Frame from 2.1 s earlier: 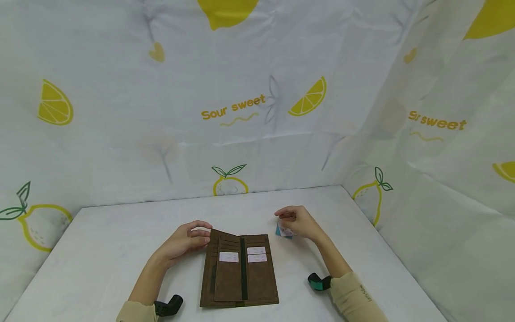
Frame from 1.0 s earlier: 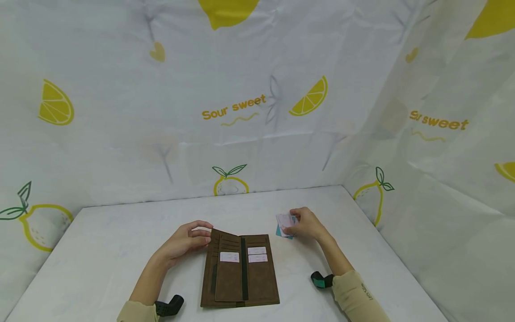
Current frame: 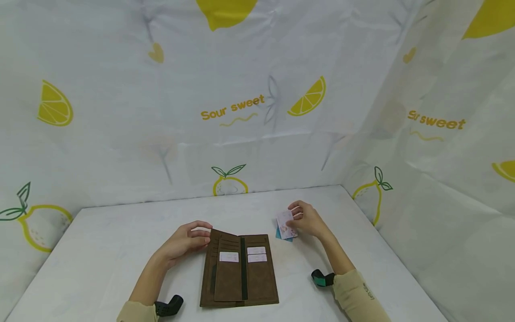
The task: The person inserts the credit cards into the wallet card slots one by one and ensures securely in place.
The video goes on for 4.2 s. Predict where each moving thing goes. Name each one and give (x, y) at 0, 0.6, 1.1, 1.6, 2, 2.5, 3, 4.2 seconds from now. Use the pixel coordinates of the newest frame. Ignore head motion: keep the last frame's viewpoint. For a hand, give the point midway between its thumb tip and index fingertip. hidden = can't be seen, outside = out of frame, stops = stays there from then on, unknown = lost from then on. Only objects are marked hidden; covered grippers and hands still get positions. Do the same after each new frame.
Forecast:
white floral card: (286, 224) (281, 220) (271, 220) (251, 224) (240, 226) (231, 232) (230, 237) (229, 240)
right hand: (295, 218) (290, 210) (278, 211) (260, 214) (250, 218) (242, 223) (240, 229) (238, 233)

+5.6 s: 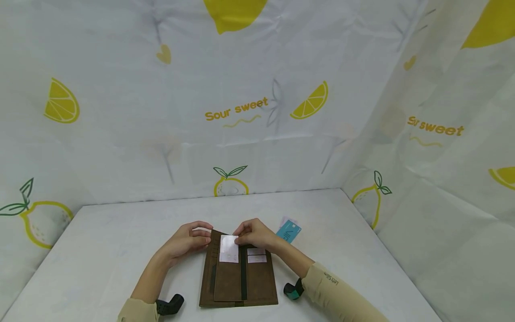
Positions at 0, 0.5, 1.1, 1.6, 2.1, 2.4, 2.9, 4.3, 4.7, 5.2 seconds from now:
right hand: (240, 241) (239, 246) (239, 246) (248, 236) (271, 221) (283, 218) (294, 219) (298, 233) (298, 230) (296, 227)

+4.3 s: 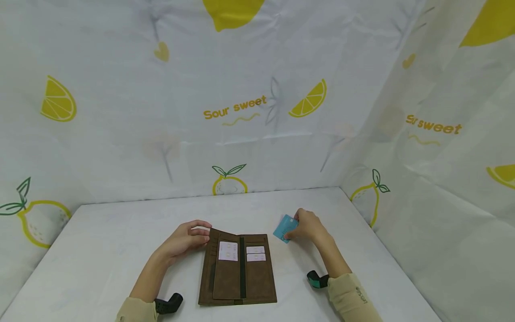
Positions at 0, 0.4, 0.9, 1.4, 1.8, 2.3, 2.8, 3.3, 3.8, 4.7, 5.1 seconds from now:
blue credit card: (286, 228) (286, 227) (283, 226) (280, 225) (274, 223) (263, 224) (260, 228) (257, 231) stops
right hand: (297, 231) (297, 228) (294, 225) (291, 220) (286, 217) (276, 219) (271, 222) (267, 224) stops

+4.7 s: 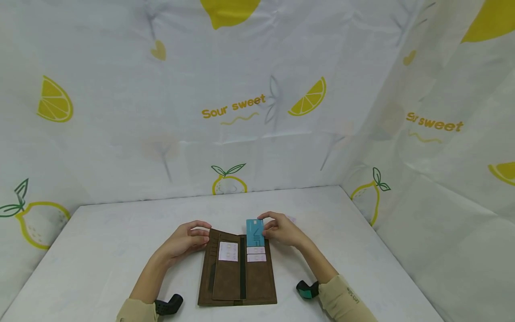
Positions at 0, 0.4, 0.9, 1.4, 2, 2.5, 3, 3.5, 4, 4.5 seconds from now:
blue credit card: (255, 233) (256, 234) (256, 235) (255, 239) (255, 241) (256, 241) stops
right hand: (266, 228) (267, 228) (267, 230) (266, 235) (265, 236) (265, 238) (267, 241) (268, 244) (266, 240) (273, 230)

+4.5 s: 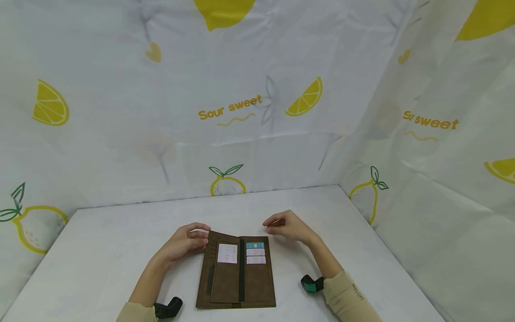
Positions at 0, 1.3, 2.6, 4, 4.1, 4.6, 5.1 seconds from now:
white floral card: hidden (284, 225) (285, 225) (282, 222) (280, 222) (269, 220) (259, 219)
right hand: (272, 230) (293, 221) (294, 227) (291, 215) (290, 215) (279, 213) (269, 213)

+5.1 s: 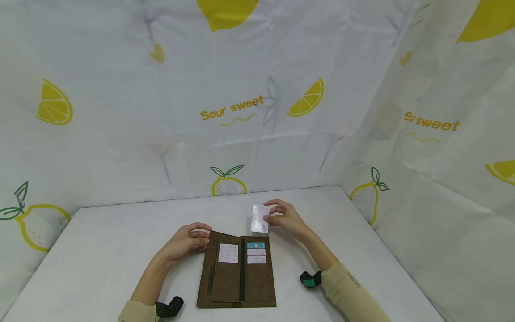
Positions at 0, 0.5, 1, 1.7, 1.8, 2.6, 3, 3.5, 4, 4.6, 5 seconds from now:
white floral card: (260, 219) (247, 222) (239, 224) (233, 228) (233, 228) (231, 229) (231, 230) stops
right hand: (270, 213) (257, 215) (250, 217) (244, 220) (244, 220) (242, 221) (240, 223) (238, 225) stops

